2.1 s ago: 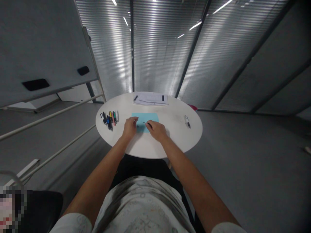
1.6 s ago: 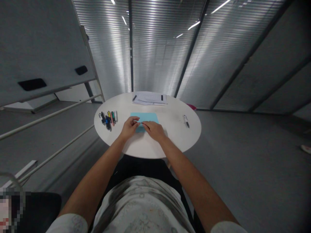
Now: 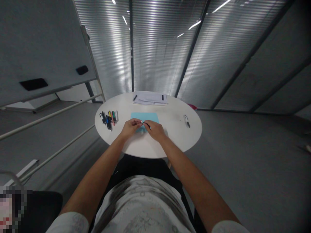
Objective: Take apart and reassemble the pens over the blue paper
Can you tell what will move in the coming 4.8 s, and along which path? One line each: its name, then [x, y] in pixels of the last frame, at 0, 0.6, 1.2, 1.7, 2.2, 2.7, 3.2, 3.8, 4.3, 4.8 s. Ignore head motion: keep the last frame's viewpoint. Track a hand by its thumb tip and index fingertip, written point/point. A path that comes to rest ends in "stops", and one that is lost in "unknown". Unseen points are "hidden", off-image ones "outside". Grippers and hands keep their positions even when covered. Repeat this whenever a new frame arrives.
left hand: [143, 124]/[141, 123] [141, 122]/[140, 123] [140, 123]/[139, 123] [142, 124]/[141, 126] [143, 125]/[142, 126] [143, 125]/[141, 125] [135, 122]/[134, 116] [136, 126]/[137, 125] [134, 126]/[132, 125] [136, 123]/[136, 122]

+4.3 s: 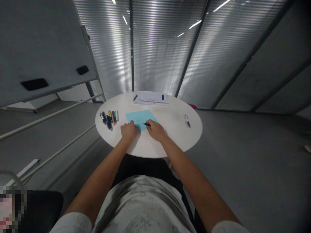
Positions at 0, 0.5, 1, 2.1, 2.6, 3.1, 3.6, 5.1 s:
left hand: [134, 126]/[133, 125] [137, 123]/[137, 122] [139, 122]/[139, 120] [143, 126]/[143, 125] [143, 127]/[142, 126] [142, 126]/[142, 127] [143, 127]/[142, 126] [141, 125]/[140, 124]

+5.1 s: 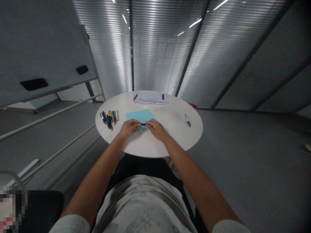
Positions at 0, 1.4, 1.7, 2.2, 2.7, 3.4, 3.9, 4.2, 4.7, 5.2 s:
green and black pen: [145, 124] [145, 124] [146, 124] [145, 123] [145, 124] [147, 122] [146, 120] [147, 121] [151, 120] [166, 123]
right hand: [147, 125]/[144, 125] [147, 124]/[147, 126] [146, 125]/[147, 125] [147, 125]/[147, 126] [149, 121]/[151, 126] [154, 119]/[154, 120] [154, 117]/[154, 119] [154, 116]/[156, 122] [162, 112]/[158, 116] [176, 114]/[173, 119]

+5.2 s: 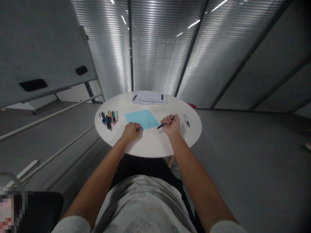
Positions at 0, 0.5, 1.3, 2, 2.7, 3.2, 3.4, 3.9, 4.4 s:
green and black pen: [165, 123] [167, 125] [167, 125] [159, 123] [156, 123] [156, 123] [156, 122] [164, 120] [165, 120]
right hand: [176, 114]/[172, 119] [176, 114]/[174, 121] [167, 114]/[167, 115] [152, 122]/[150, 123] [151, 124]/[150, 127] [151, 125]/[149, 127] [152, 125]/[151, 127] [158, 118]/[157, 121] [161, 115]/[166, 113]

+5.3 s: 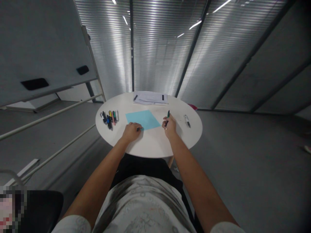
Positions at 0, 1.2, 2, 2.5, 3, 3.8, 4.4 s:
green and black pen: [167, 119] [181, 120] [184, 121] stops
left hand: [139, 130]/[143, 129] [139, 130]/[143, 129] [139, 130]/[142, 129] [139, 130]/[143, 129] [134, 121]/[135, 120] [121, 123]/[116, 118] [120, 121]/[115, 116]
right hand: [166, 117]/[166, 113] [179, 122]/[179, 121] [180, 122]/[182, 123] [167, 120]/[164, 119] [156, 127]/[153, 126] stops

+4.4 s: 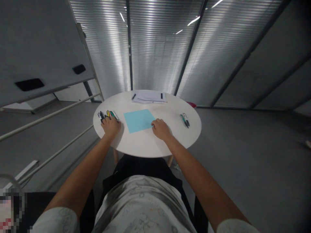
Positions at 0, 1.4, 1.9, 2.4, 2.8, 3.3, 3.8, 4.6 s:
white pen: [116, 116] [118, 115] [119, 115] [122, 116] [122, 113] [142, 115] [147, 117] [146, 118]
left hand: [118, 121]/[112, 116] [117, 119]/[116, 116] [118, 119]/[116, 117] [116, 118]/[116, 118] [116, 117]/[115, 117] [132, 117]/[133, 119] [136, 116]/[137, 120] [134, 116]/[135, 123]
right hand: [155, 127]/[152, 125] [155, 126]/[152, 125] [155, 126]/[152, 125] [155, 127]/[152, 126] [155, 127]/[152, 126] [157, 124]/[154, 119] [157, 117]/[155, 117] [156, 116]/[155, 116]

